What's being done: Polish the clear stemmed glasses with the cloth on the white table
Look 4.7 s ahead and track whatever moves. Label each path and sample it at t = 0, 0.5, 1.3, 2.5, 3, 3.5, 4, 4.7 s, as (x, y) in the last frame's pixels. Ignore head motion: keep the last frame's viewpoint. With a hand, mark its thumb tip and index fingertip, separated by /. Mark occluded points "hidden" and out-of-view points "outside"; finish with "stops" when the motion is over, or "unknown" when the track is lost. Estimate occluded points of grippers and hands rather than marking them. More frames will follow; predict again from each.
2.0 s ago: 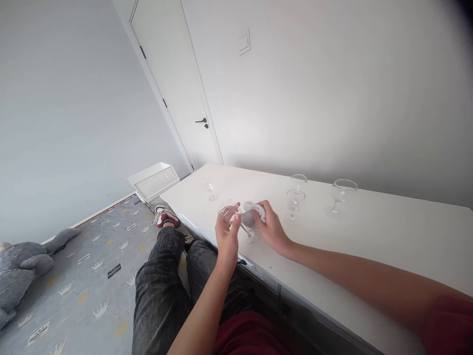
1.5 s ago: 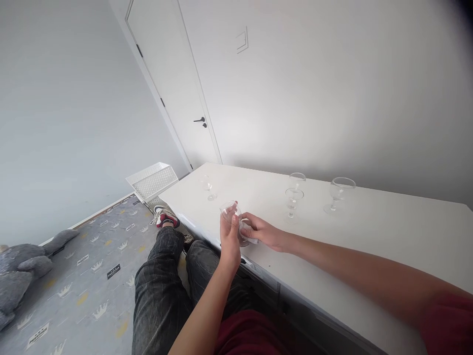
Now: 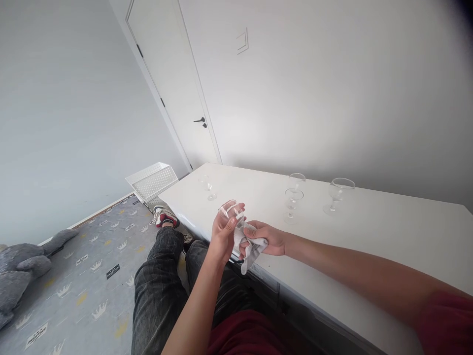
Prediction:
light grey cloth: (250, 247) (250, 238) (255, 218) hidden hidden hidden (283, 271) (278, 264)
wide-rimmed clear stemmed glass: (234, 217) (231, 215) (232, 211) (258, 221) (327, 224) (344, 212) stops
left hand: (237, 216)/(235, 203) (235, 216)/(231, 204) (236, 214)/(223, 201) (271, 228)/(258, 207) (262, 223)/(264, 223) (263, 226)/(266, 226) (262, 222)/(264, 223) (199, 190)/(204, 191)
right hand: (243, 231)/(242, 241) (243, 217)/(241, 230) (256, 207)/(255, 221) (259, 268)/(255, 257) (313, 278)/(304, 270) (323, 253)/(317, 255) (291, 275)/(286, 273) (276, 239)/(271, 236)

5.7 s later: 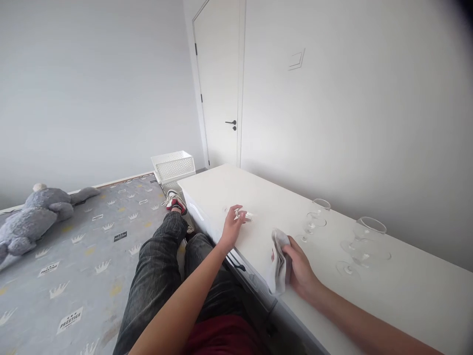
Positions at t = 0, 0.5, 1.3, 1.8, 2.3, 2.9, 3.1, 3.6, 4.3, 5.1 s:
light grey cloth: (279, 261) (259, 234) (248, 233) (247, 233) (249, 233) (255, 232) (262, 226) (275, 213) (260, 217) (259, 224)
small clear stemmed glass: (239, 215) (238, 224) (237, 227) (236, 226) (238, 227) (242, 227) (242, 225) (235, 213) (253, 222) (250, 236)
left hand: (244, 213)/(242, 209) (247, 222)/(241, 214) (245, 223)/(243, 217) (243, 231)/(244, 221) (243, 230)/(242, 216) (251, 229)/(246, 219) (246, 227)/(245, 218) (240, 224)/(240, 230) (254, 228)/(257, 242) (254, 245)/(249, 247)
right hand: (278, 247)/(278, 244) (265, 224)/(267, 222) (246, 240)/(250, 217) (251, 236)/(252, 215) (254, 235)/(259, 210) (254, 228)/(258, 220) (259, 223)/(265, 216) (273, 214)/(279, 200) (269, 220)/(264, 205) (267, 236)/(250, 234)

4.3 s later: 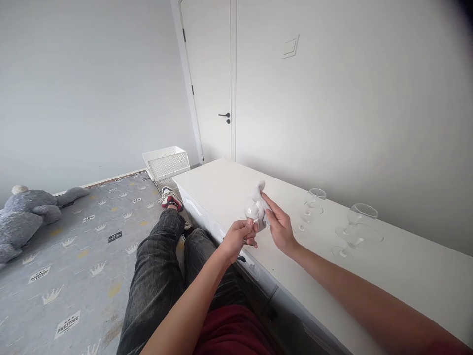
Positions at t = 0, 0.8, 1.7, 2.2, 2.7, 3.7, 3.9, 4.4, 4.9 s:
light grey cloth: (259, 207) (258, 214) (257, 226) (279, 237) (258, 232) (259, 237) (257, 254) (260, 259) (249, 231)
small clear stemmed glass: (253, 212) (249, 226) (252, 231) (263, 234) (253, 214) (249, 209) (239, 224) (238, 223) (219, 214)
left hand: (254, 218)/(256, 231) (253, 235)/(248, 237) (255, 233)/(249, 244) (254, 239)/(251, 240) (258, 225)/(255, 236) (242, 210)/(241, 204) (247, 218)/(250, 215) (251, 219)/(250, 218) (237, 211)/(228, 207)
right hand: (268, 210)/(263, 195) (267, 225)/(250, 224) (260, 226)/(251, 225) (260, 220)/(260, 234) (264, 211)/(248, 211) (251, 216)/(250, 233) (248, 230)/(246, 248) (248, 237)/(247, 251) (259, 209)/(249, 214)

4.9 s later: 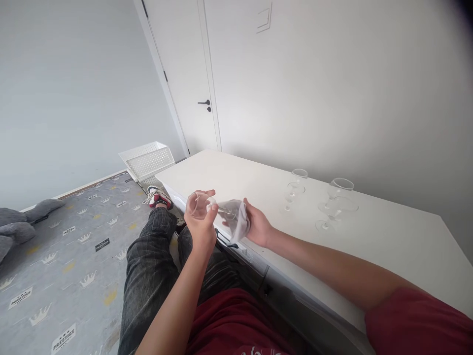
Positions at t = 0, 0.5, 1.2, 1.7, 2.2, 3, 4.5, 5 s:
light grey cloth: (236, 219) (245, 218) (229, 299) hidden hidden (265, 296) (265, 302) (268, 299)
small clear stemmed glass: (202, 206) (217, 206) (243, 196) (279, 210) (279, 210) (279, 210) (267, 196) (216, 173)
small clear stemmed glass: (294, 193) (294, 193) (294, 193) (294, 193) (294, 193) (294, 193) (270, 180) (213, 167)
left hand: (219, 201)/(211, 198) (226, 200)/(226, 200) (260, 197)/(250, 192) (299, 214)/(291, 203) (268, 207)/(268, 200) (250, 203)/(249, 194) (264, 208)/(265, 195) (219, 185)/(210, 181)
right hand: (243, 196)/(234, 202) (246, 203)/(243, 214) (224, 310)/(227, 299) (235, 305)/(238, 298) (229, 309)/(230, 308) (255, 314)/(256, 304) (248, 318)/(258, 311) (250, 313)/(254, 311)

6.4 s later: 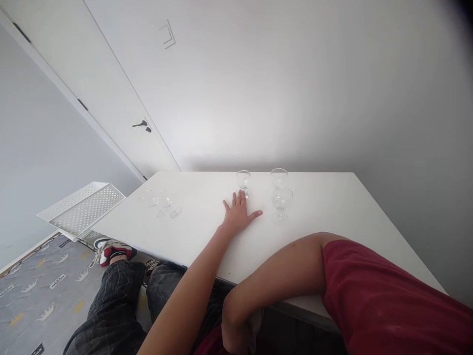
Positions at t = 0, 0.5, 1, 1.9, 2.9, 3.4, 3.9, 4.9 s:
wide-rimmed clear stemmed glass: (282, 203) (281, 203) (260, 203) (155, 218) (141, 217) (141, 217) hidden hidden
small clear stemmed glass: (243, 180) (256, 183) (247, 188) (154, 207) (152, 208) (152, 208) hidden hidden
large clear stemmed glass: (279, 178) (279, 178) (279, 178) (279, 178) (279, 178) (279, 178) (280, 181) (168, 208)
left hand: (260, 210)/(245, 192) (279, 219)/(257, 198) (261, 220)/(246, 204) (173, 233)/(162, 230) (190, 237)/(174, 234) (241, 222)/(239, 206) (285, 216)/(283, 202) (200, 229)/(189, 221)

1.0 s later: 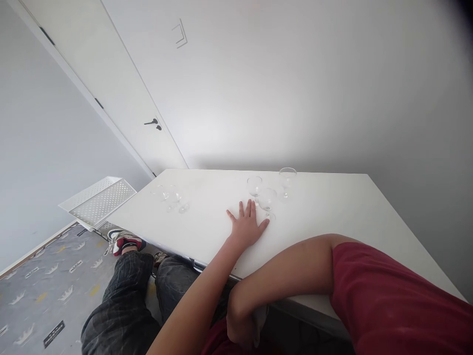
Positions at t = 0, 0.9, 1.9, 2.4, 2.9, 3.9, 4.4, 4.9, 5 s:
light grey cloth: (259, 321) (258, 318) (259, 322) (258, 322) hidden hidden (208, 354) (214, 199) (228, 186)
wide-rimmed clear stemmed glass: (268, 201) (166, 212) (153, 210) (153, 210) hidden hidden hidden hidden hidden
small clear stemmed glass: (255, 186) (164, 201) (163, 202) (163, 202) hidden hidden hidden hidden hidden
large clear stemmed glass: (287, 179) (287, 179) (287, 179) (287, 179) (289, 180) (178, 203) stops
left hand: (268, 218)/(253, 202) (181, 227)/(171, 224) (197, 232)/(182, 228) (248, 219)/(246, 204) (293, 216)/(291, 201) (207, 225)/(197, 217) (206, 226)/(197, 219) (199, 230)/(198, 222) (198, 230)/(198, 223)
right hand: (246, 346)/(248, 337) (254, 347)/(254, 335) (233, 353)/(229, 343) (249, 349)/(251, 337) unknown

